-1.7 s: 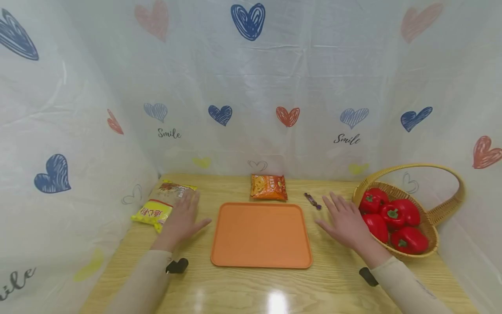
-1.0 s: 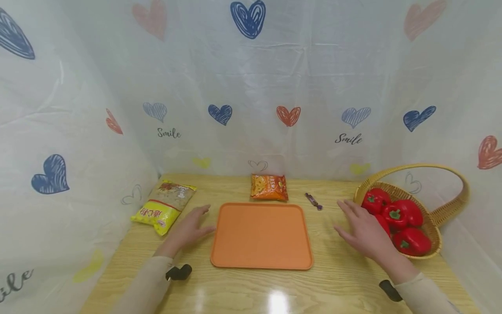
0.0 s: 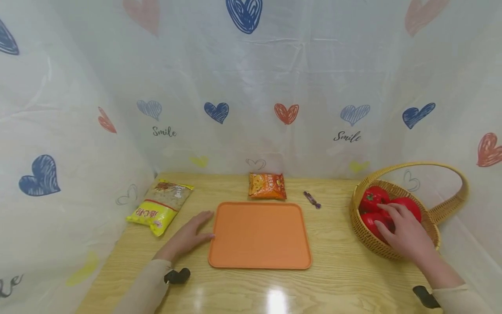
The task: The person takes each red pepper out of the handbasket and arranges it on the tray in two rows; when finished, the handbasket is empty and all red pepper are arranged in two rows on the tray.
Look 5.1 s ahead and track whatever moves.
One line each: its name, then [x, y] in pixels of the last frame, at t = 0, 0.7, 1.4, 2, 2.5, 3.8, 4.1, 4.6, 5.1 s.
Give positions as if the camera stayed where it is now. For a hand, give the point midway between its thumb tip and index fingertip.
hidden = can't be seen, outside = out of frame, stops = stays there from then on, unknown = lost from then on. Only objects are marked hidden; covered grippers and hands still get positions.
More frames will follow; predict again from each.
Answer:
red bell pepper: [395, 210] [395, 210] [393, 213] [393, 213] [396, 212] [393, 213] [391, 214] [377, 214] [361, 215]
right hand: [377, 218] [394, 217] [389, 216] [389, 216] [393, 213] [389, 213] [386, 213] [375, 214] [358, 217]

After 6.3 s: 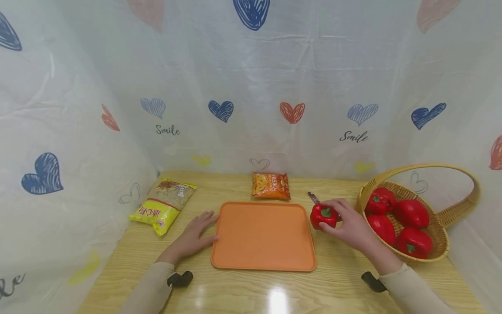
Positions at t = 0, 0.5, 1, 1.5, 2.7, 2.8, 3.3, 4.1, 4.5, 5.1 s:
red bell pepper: [324, 217] [305, 216] [290, 216] [278, 214] [248, 210] [247, 210] [240, 208] [233, 206] stops
right hand: [319, 217] [299, 218] [284, 217] [272, 215] [242, 211] [241, 211] [234, 208] [226, 206] stops

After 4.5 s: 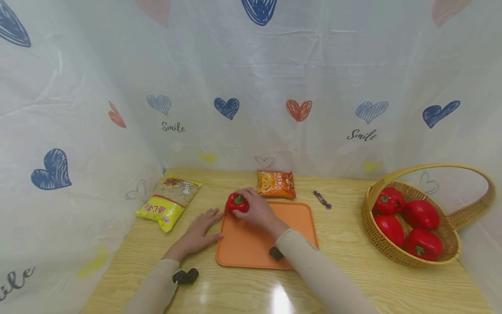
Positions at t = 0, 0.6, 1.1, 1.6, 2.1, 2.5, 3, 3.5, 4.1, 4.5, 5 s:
right hand: [231, 203] [231, 202] [234, 202] [246, 201] [259, 204] [268, 207] [275, 210] [288, 211] [306, 213] [317, 215] [337, 215]

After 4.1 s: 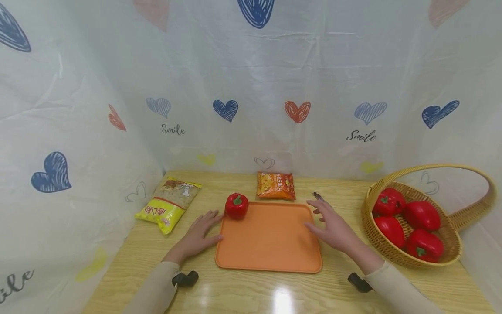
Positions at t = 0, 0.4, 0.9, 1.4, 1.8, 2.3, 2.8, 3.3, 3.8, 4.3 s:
right hand: [305, 214] [317, 216] [336, 216] [357, 217] [370, 219] [381, 221] [383, 222] [382, 223] [383, 224] [385, 226]

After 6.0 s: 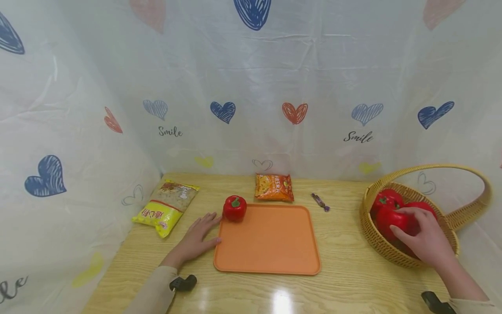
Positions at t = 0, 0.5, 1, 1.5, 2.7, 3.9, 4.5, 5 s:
red bell pepper: [394, 222] [393, 221] [390, 219] [382, 217] [351, 217] [317, 214] [297, 209] [281, 207]
right hand: [396, 224] [397, 224] [395, 222] [385, 221] [351, 222] [318, 218] [298, 214] [281, 212]

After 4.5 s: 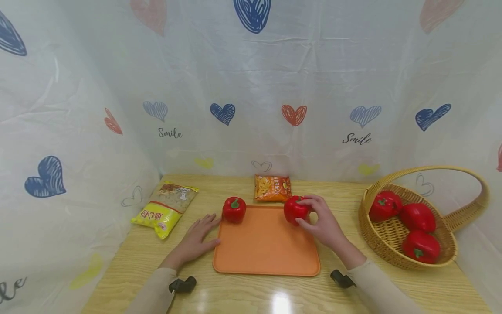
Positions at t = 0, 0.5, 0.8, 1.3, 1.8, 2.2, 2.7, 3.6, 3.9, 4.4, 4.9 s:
red bell pepper: [296, 210] [281, 208] [274, 208] [268, 208] stops
right hand: [297, 215] [280, 213] [273, 213] [266, 214] [262, 215] [262, 215] [263, 216] [268, 215] [274, 216] [286, 217] [299, 219]

